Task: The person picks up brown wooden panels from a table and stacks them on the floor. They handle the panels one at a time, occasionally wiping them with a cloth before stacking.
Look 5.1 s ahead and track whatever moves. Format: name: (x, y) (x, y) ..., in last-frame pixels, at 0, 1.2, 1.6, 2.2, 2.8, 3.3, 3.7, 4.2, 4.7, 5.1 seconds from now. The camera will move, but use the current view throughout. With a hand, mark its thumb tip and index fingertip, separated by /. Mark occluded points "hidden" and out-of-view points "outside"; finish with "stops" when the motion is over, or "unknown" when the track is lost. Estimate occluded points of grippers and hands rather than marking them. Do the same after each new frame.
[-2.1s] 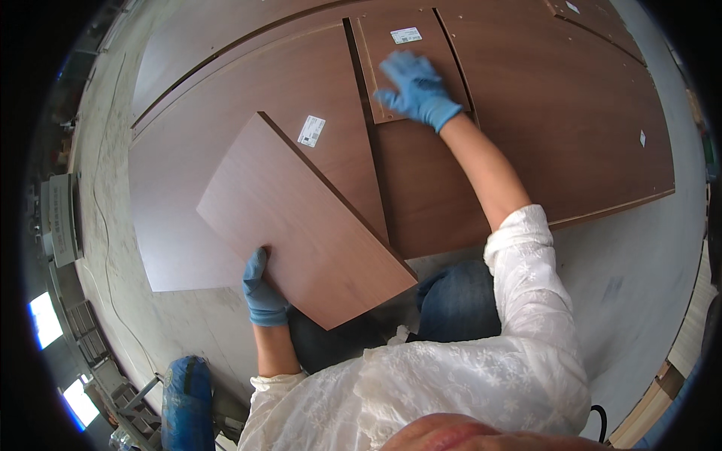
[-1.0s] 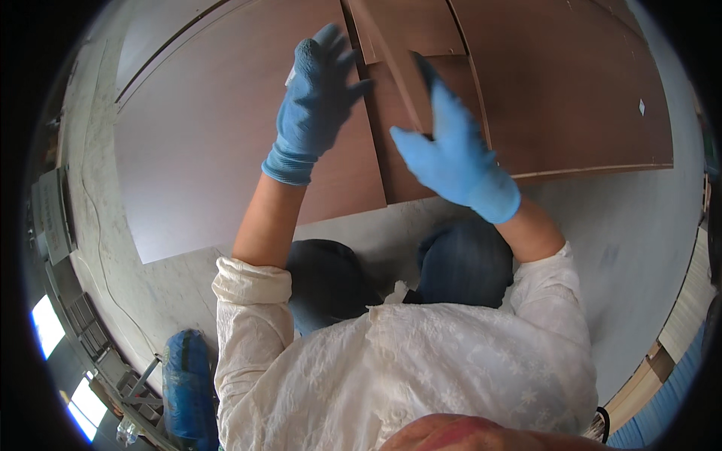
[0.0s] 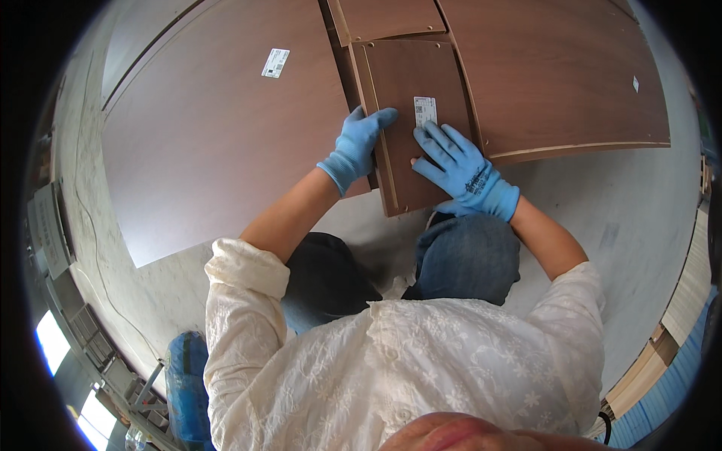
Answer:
rectangular brown panel with groove and label: (415, 122) (414, 116) (423, 118) (423, 56) outside outside outside outside outside outside
left hand: (395, 110)/(388, 106) (409, 159)/(403, 113) (389, 133)/(366, 86) (421, 238)/(435, 230) outside/(298, 416) outside outside outside outside outside
right hand: (437, 202)/(414, 158) (435, 174)/(417, 157) (448, 181)/(438, 169) (579, 114)/(512, 25) unknown

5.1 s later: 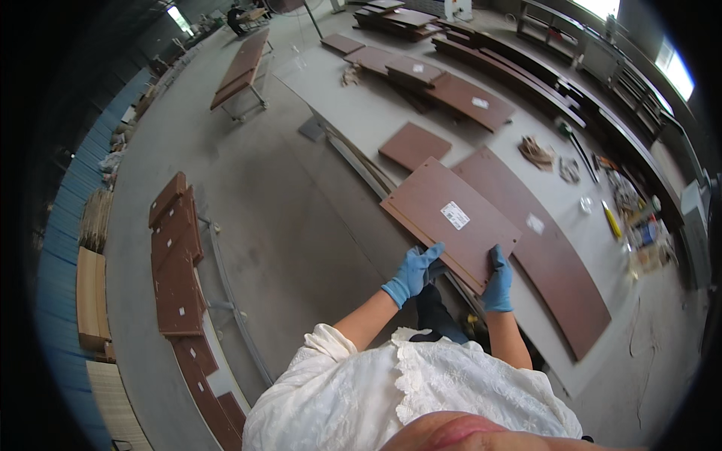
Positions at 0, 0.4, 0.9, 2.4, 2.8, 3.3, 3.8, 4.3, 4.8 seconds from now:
rectangular brown panel with groove and label: (451, 221) (485, 121) (474, 114) (471, 99) (471, 99) hidden hidden hidden hidden
small square brown panel: (414, 147) (414, 147) (414, 147) (478, 209) (494, 403) outside outside outside outside
left hand: (437, 249)/(440, 243) (390, 175)/(375, 184) (398, 168)/(377, 187) (435, 196)/(442, 195) (497, 392)/(497, 390) outside outside outside outside
right hand: (498, 247)/(491, 244) (517, 128)/(514, 132) (503, 117)/(511, 128) (427, 243)/(466, 232) (497, 446)/outside outside outside outside outside

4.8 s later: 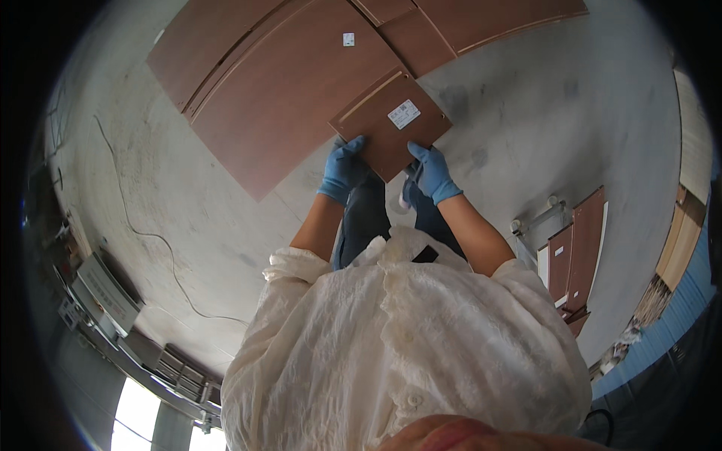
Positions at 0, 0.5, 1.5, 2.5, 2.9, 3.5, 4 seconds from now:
small square brown panel: (390, 124) (425, 69) (422, 64) (418, 62) (416, 61) (423, 56) (421, 57)
left hand: (359, 139)/(362, 125) (370, 177)/(357, 171) (379, 179)/(372, 171) (374, 178)/(369, 170) (373, 173)/(370, 166) (414, 86)/(415, 65) (413, 70)/(412, 49)
right hand: (409, 144)/(409, 136) (435, 79)/(435, 79) (427, 79)/(432, 88) (425, 74)/(420, 81) (424, 73)/(419, 78) (446, 59)/(444, 71) (435, 75)/(429, 77)

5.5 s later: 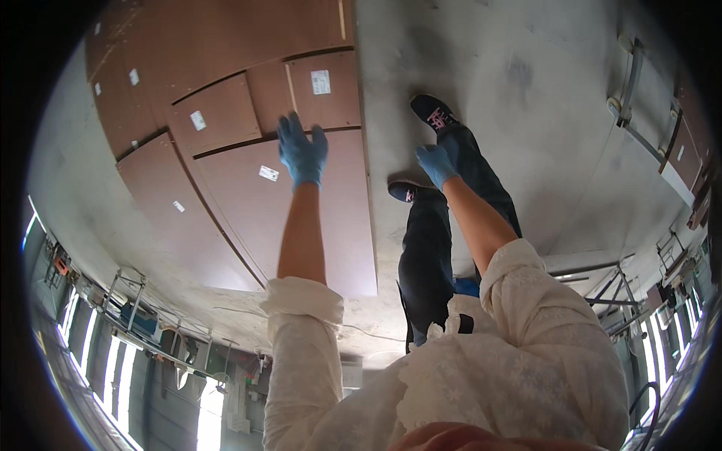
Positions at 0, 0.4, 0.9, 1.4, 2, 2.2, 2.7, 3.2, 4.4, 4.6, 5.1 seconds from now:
left hand: (316, 127)/(292, 112) (341, 243)/(310, 228) (367, 268)/(332, 245) (350, 286)/(329, 273) (572, 256)/(558, 229) (589, 269)/(585, 242) (625, 188)/(616, 178) (648, 195)/(640, 183) (694, 198)/(691, 192) (696, 197)/(695, 196) (697, 193)/(692, 187)
right hand: (417, 147)/(417, 154) (456, 149)/(458, 151) (549, 182)/(548, 184) (536, 312)/(534, 303) (554, 307)/(550, 300) (554, 309)/(550, 304) (565, 312)/(559, 308) (582, 302)/(575, 298) (646, 274)/(642, 271) (658, 260)/(655, 258) (682, 210)/(680, 213)

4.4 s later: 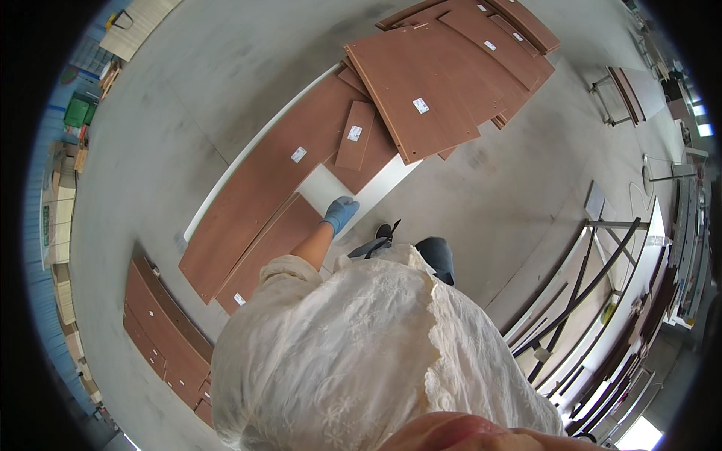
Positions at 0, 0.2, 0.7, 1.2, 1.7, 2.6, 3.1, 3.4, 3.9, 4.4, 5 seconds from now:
large wide brown panel with label: (419, 92) (419, 92) (419, 92) (407, 93) (412, 90) (414, 90) (415, 91) (415, 91) (418, 93) (439, 86) (439, 86)
left hand: (356, 204)/(353, 204) (367, 186)/(364, 190) (397, 151)/(391, 158) (404, 132)/(392, 146) (399, 132)/(397, 151) (399, 141)/(398, 157) (392, 148)/(389, 162) (390, 145)/(388, 161) (399, 155)/(388, 165) (401, 157)/(397, 164) (413, 156)/(407, 162)
right hand: (460, 315)/(461, 314) (483, 266)/(484, 265) (479, 144)/(483, 151) (476, 131)/(475, 144) (481, 128)/(481, 143) (479, 133)/(484, 148) (474, 134)/(480, 147) (474, 132)/(480, 146) (475, 128)/(481, 140) (482, 124)/(485, 134) (520, 215)/(514, 224)

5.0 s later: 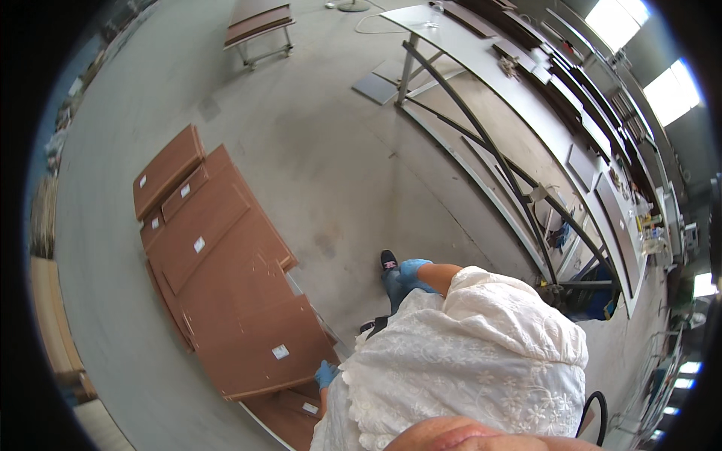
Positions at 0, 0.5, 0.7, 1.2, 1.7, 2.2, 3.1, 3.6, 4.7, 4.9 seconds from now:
long narrow brown panel: (468, 19) (468, 19) (468, 19) (468, 19) (468, 19) (468, 19) (467, 21) (468, 17) (523, 25) (527, 35)
left hand: (327, 357)/(333, 363) (334, 249)/(339, 255) (340, 215)/(342, 223) (378, 107)/(374, 109) (464, 84)/(463, 86) (468, 56)/(465, 59) (465, 24)/(450, 23) (466, 24)/(448, 20) (503, 30)/(506, 31) (515, 39)/(517, 42)
right hand: (395, 276)/(403, 275) (432, 212)/(434, 216) (444, 202)/(444, 207) (459, 196)/(455, 206) (475, 188)/(470, 198) (512, 98)/(513, 100) (526, 95)/(523, 105) (543, 94)/(540, 107) (516, 38)/(516, 46) (523, 52)/(519, 56)

